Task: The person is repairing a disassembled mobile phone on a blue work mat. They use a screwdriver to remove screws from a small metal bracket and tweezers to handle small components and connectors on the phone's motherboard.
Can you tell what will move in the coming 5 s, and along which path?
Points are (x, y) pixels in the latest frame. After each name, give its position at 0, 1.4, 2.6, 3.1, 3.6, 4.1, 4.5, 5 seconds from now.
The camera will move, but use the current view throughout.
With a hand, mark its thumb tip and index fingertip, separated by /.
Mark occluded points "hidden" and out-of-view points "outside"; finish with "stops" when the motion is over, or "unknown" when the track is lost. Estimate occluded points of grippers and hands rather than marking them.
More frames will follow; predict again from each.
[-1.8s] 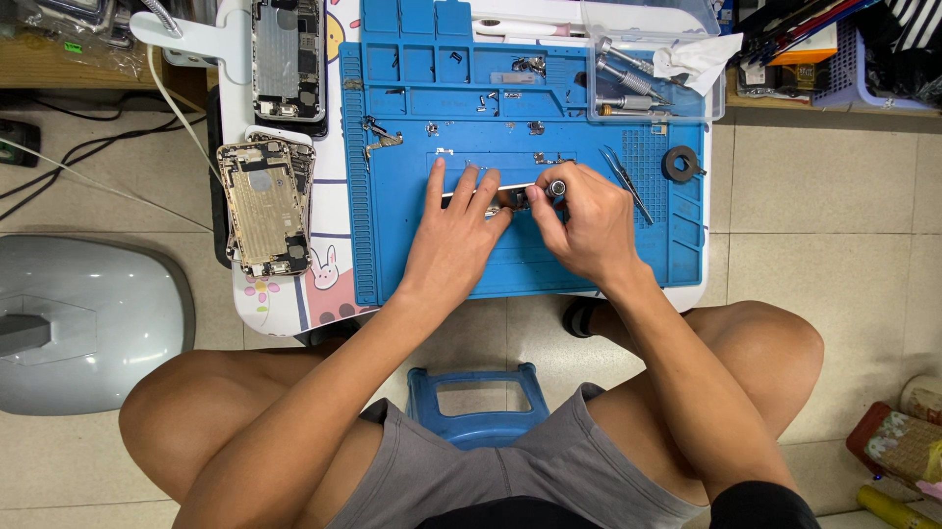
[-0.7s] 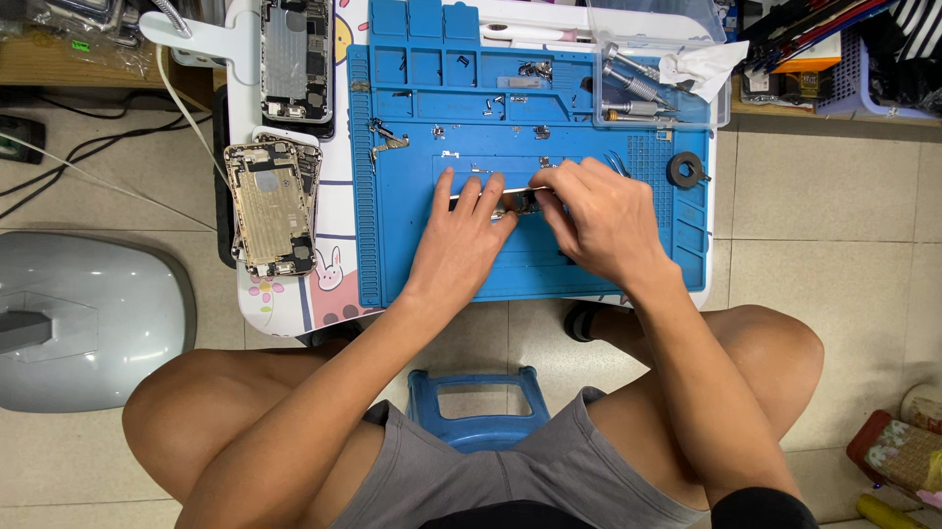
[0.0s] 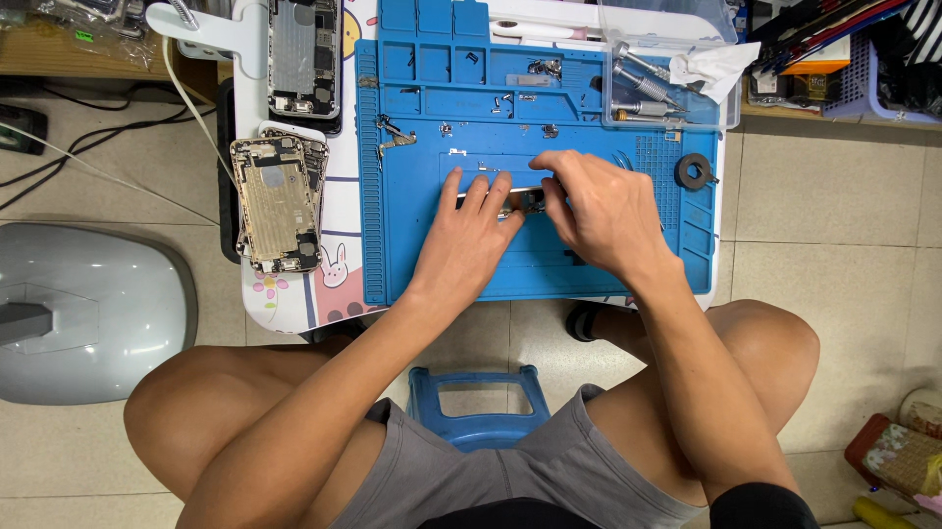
right hand: (549, 176)/(536, 166) (541, 178)/(541, 170) (536, 184)/(546, 183) (551, 184)/(547, 171) (554, 184)/(550, 176) stops

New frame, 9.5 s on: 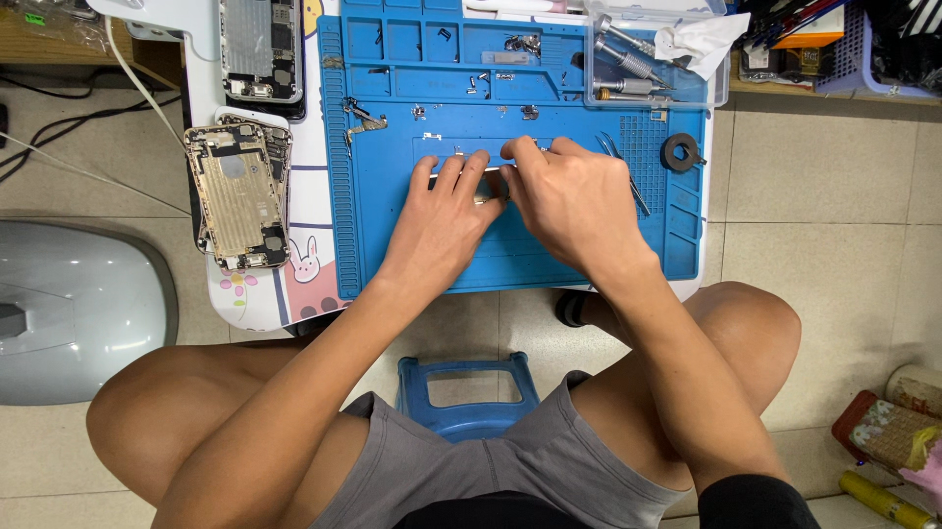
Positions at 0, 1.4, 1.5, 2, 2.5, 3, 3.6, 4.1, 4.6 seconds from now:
right hand: (514, 162)/(518, 163) (531, 169)/(521, 156) (533, 171)/(522, 158) (532, 174)/(521, 162) (532, 173)/(523, 160) (534, 173)/(526, 165) (530, 173)/(523, 165) stops

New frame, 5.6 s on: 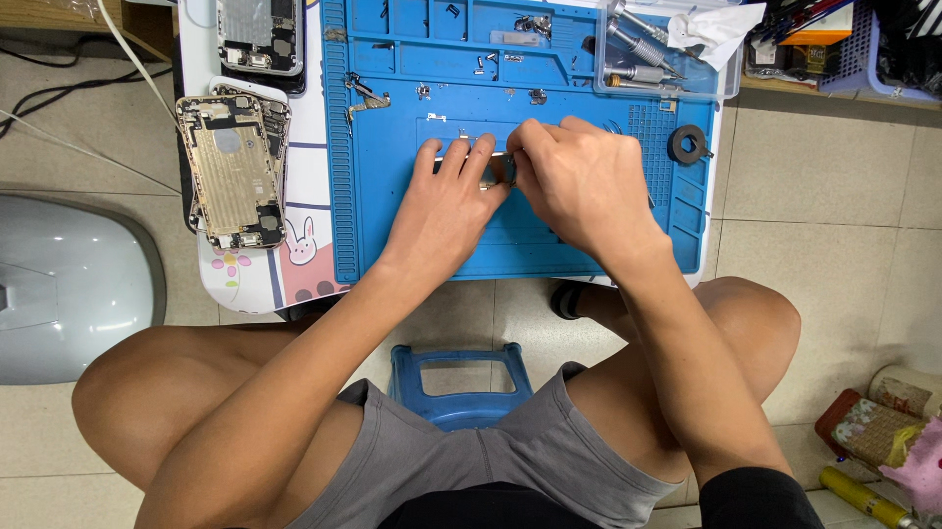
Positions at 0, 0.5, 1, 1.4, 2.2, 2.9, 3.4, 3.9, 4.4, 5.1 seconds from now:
right hand: (522, 147)/(527, 156) (520, 145)/(528, 159) (513, 140)/(522, 152) (515, 141)/(519, 144) (533, 159)/(528, 152) (525, 158)/(537, 170) (525, 160)/(528, 158) (527, 153)/(531, 146) (537, 155)/(531, 130) (572, 161)/(574, 161)

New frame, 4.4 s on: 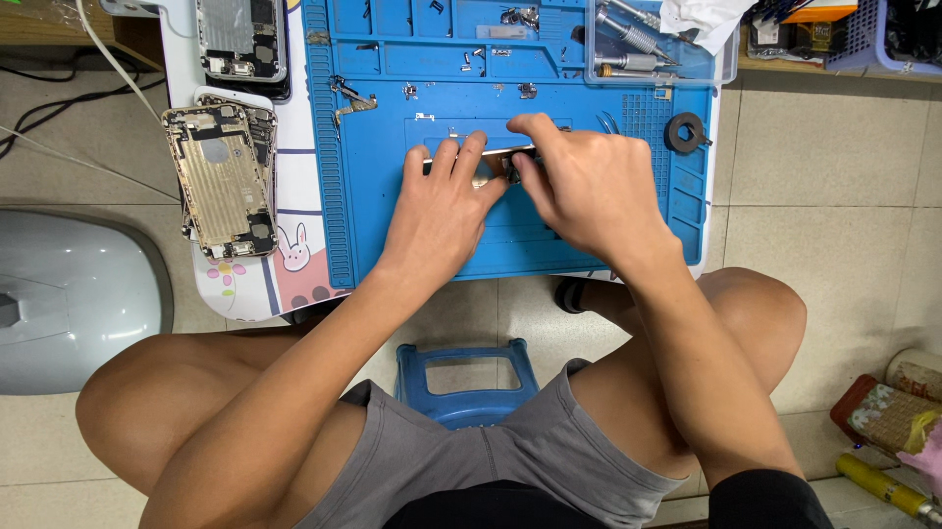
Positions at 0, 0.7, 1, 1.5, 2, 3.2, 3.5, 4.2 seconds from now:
silver precision screwdriver: hidden (582, 166) (595, 169) (559, 159) (542, 152) (538, 155) (535, 159) (542, 158)
right hand: (527, 152)/(520, 127) (564, 157)/(566, 157) (575, 166)/(584, 155) (544, 151)/(548, 155) (522, 147)/(530, 154) (521, 152)/(526, 151) (522, 148)/(520, 148) (526, 145)/(525, 145)

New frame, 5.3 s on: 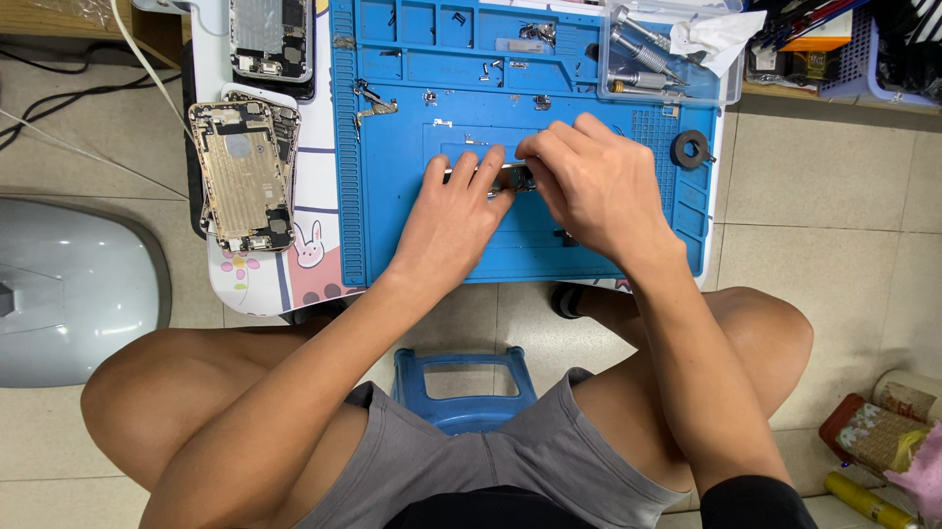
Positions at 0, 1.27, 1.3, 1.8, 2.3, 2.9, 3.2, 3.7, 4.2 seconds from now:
right hand: (537, 152)/(531, 152) (537, 152)/(538, 149) (534, 151)/(538, 150) (535, 165)/(534, 153) (543, 160)/(548, 161) (541, 159)/(540, 160) (543, 162)/(542, 163) (541, 162)/(544, 167) (525, 163)/(533, 161)

